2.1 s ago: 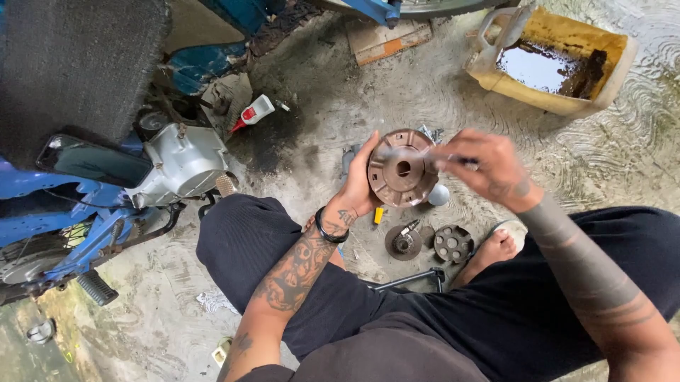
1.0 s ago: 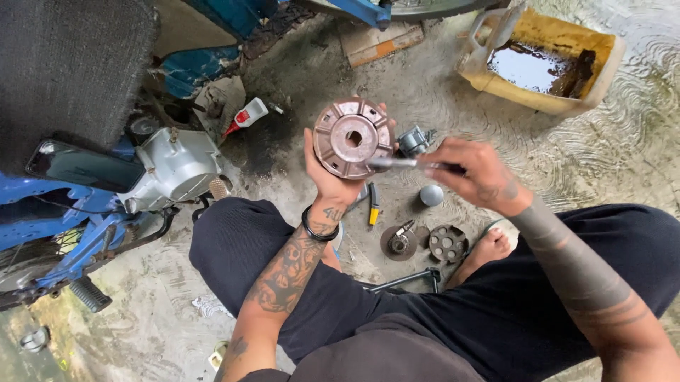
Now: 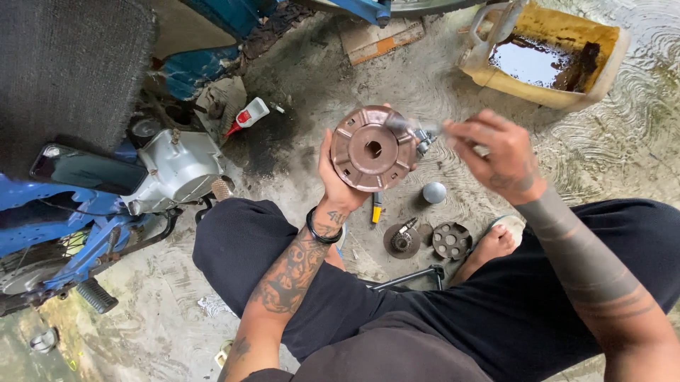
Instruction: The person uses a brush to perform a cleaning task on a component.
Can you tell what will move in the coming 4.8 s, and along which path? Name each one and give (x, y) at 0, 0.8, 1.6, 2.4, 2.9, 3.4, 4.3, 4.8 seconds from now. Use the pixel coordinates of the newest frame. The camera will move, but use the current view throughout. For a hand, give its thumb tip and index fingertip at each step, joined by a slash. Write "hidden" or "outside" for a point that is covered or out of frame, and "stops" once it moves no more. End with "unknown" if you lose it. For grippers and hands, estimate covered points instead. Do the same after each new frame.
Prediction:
round rusty metal clutch plate: (373, 149) (396, 166) (366, 145) (360, 141) (395, 168) (356, 138) (370, 148) (372, 151)
small toothbrush: (427, 129) (421, 143) (398, 179) (429, 133) (410, 153) (424, 136) (425, 132) (427, 130)
left hand: (323, 132)/(363, 118) (363, 135)/(399, 135) (325, 123)/(364, 113) (315, 123)/(372, 107) (358, 136)/(393, 134) (306, 119)/(362, 97) (323, 123)/(375, 101) (327, 121)/(376, 113)
right hand: (449, 140)/(448, 134) (438, 149)/(435, 146) (413, 187)/(408, 180) (448, 142)/(446, 136) (427, 163)/(425, 156) (448, 145)/(446, 141) (445, 145)/(442, 138) (450, 142)/(447, 136)

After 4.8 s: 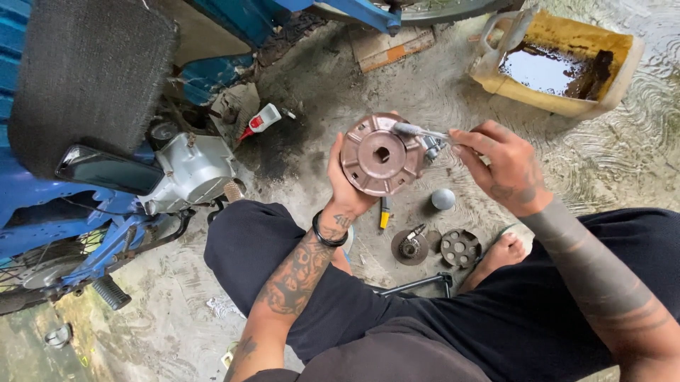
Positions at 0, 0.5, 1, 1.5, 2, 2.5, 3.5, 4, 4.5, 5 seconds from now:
round rusty metal clutch plate: (381, 155) (393, 160) (371, 146) (394, 161) (386, 153) (374, 144) (386, 155) (387, 156) (395, 161) (396, 165)
small toothbrush: (436, 135) (431, 143) (426, 160) (409, 163) (433, 135) (423, 143) (427, 140) (430, 140) (466, 118) (466, 127)
left hand: (337, 125)/(385, 117) (360, 137)/(395, 132) (328, 118)/(387, 113) (356, 138)/(391, 134) (344, 125)/(398, 127) (327, 118)/(387, 107) (345, 124)/(397, 125) (346, 124)/(399, 123) (360, 134)/(404, 139) (365, 135)/(409, 142)
right hand: (459, 146)/(456, 141) (453, 154)/(451, 151) (446, 166)/(443, 162) (428, 175)/(426, 167) (449, 147)/(451, 142) (441, 155)/(440, 149) (446, 153)/(443, 148) (449, 153)/(446, 146) (486, 112)/(477, 116) (488, 121)/(479, 122)

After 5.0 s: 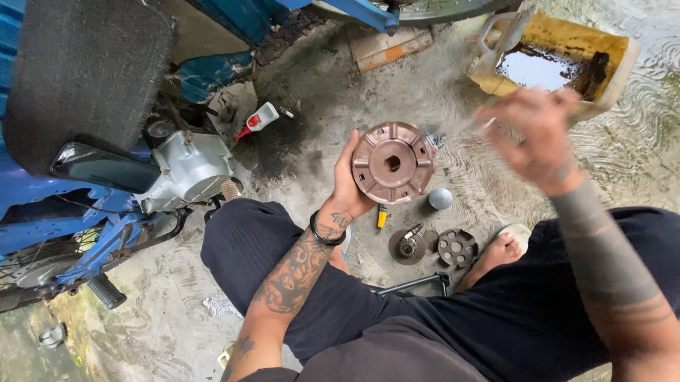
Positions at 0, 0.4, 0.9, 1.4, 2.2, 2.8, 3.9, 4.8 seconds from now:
round rusty metal clutch plate: (393, 163) (398, 167) (400, 170) (415, 175) (421, 181) (419, 171) stops
small toothbrush: (463, 125) (472, 113) (433, 152) (466, 147) (465, 153) (449, 169) (456, 147) (423, 176)
left hand: (362, 132)/(406, 140) (365, 134)/(408, 141) (372, 132)/(409, 143) (389, 135)/(431, 144) (394, 145)/(432, 149) (388, 145)/(421, 142) (387, 150)/(426, 146) (377, 152)/(419, 147)
right hand: (485, 120)/(476, 121) (486, 114)/(498, 106) (442, 154)/(450, 140) (471, 151)/(480, 137) (474, 157)/(485, 146) (449, 173)/(457, 164) (464, 152)/(470, 143) (434, 180)/(440, 167)

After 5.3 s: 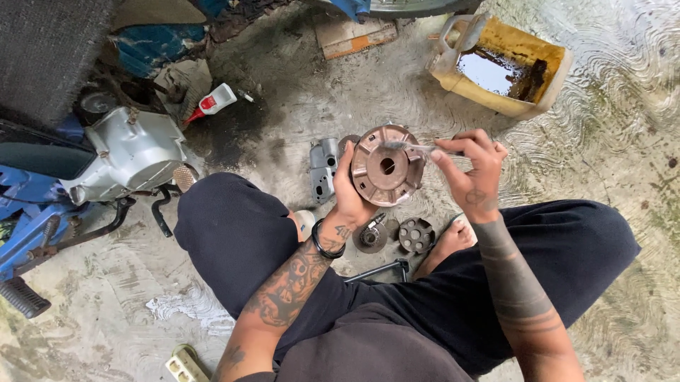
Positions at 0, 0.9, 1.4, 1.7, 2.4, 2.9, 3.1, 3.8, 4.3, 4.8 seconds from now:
round rusty metal clutch plate: (387, 166) (373, 158) (367, 152) (375, 157) (382, 163) (385, 165) (386, 165) (386, 167) (370, 154) (371, 156)
small toothbrush: (423, 149) (427, 149) (398, 171) (420, 148) (408, 155) (411, 157) (417, 146) (410, 157) (400, 173) (424, 149)
left hand: (349, 142)/(389, 138) (328, 130)/(383, 125) (331, 131)/(380, 123) (331, 134)/(379, 128) (343, 140)/(377, 133) (346, 143)/(381, 137) (349, 136)/(390, 133) (349, 142)/(384, 138) (338, 139)/(376, 135) (339, 138)/(377, 135)
right hand: (431, 153)/(438, 143) (436, 154)/(440, 144) (409, 174)/(415, 164) (428, 153)/(434, 145) (416, 157)/(423, 150) (416, 158)/(421, 151) (425, 150)/(433, 143) (416, 160)/(420, 152) (409, 176)/(412, 164) (434, 153)/(440, 143)

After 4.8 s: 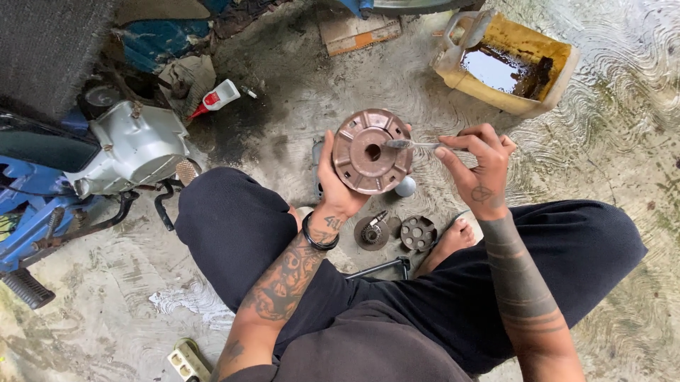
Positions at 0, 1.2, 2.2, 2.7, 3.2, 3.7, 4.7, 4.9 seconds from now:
round rusty metal clutch plate: (372, 152) (378, 156) (381, 157) (386, 159) (389, 163) (391, 163) (391, 163) (375, 151)
small toothbrush: (425, 144) (425, 143) (403, 170) (408, 166) (405, 171) (408, 169) (410, 165) (427, 156)
left hand: (339, 133)/(378, 130) (333, 128)/(383, 125) (339, 136)/(376, 131) (344, 136)/(381, 131) (349, 140)/(387, 135) (351, 140)/(389, 136) (351, 139)/(388, 136) (343, 132)/(387, 129)
right hand: (435, 149)/(441, 138) (437, 148)/(443, 139) (412, 174)/(417, 163) (415, 168)/(421, 158) (414, 175)/(418, 165) (416, 174)/(422, 163) (418, 168)/(422, 158) (438, 159)/(442, 151)

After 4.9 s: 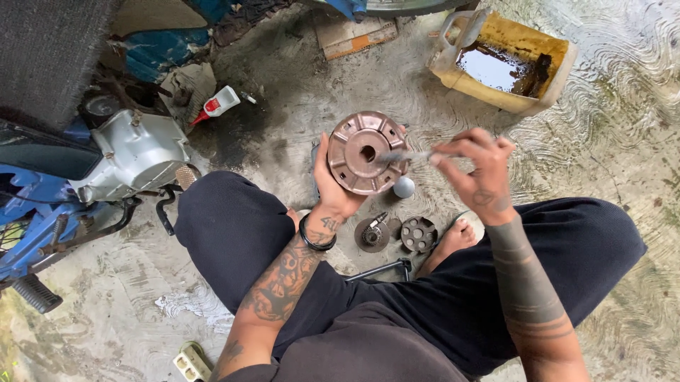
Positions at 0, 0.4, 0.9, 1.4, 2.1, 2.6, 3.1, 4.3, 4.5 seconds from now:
round rusty metal clutch plate: (368, 153) (375, 159) (385, 167) (382, 165) (386, 168) (387, 170) stops
small toothbrush: (419, 156) (400, 173) (402, 177) (401, 174) (411, 150) (413, 150) (411, 160) (403, 164) (412, 154)
left hand: (334, 134)/(379, 131) (332, 137)/(373, 132) (348, 141)/(389, 139) (343, 139)/(383, 136) (352, 137)/(389, 139) (356, 135)/(395, 138) (356, 143)/(396, 145) (353, 145)/(398, 147) (356, 142)/(405, 146)
right hand: (430, 159)/(434, 150) (407, 175)/(413, 165) (413, 178)/(416, 169) (412, 177)/(417, 166) (424, 153)/(426, 147) (426, 153)/(430, 147) (418, 162)/(424, 157) (411, 166)/(419, 160) (422, 156)/(428, 152)

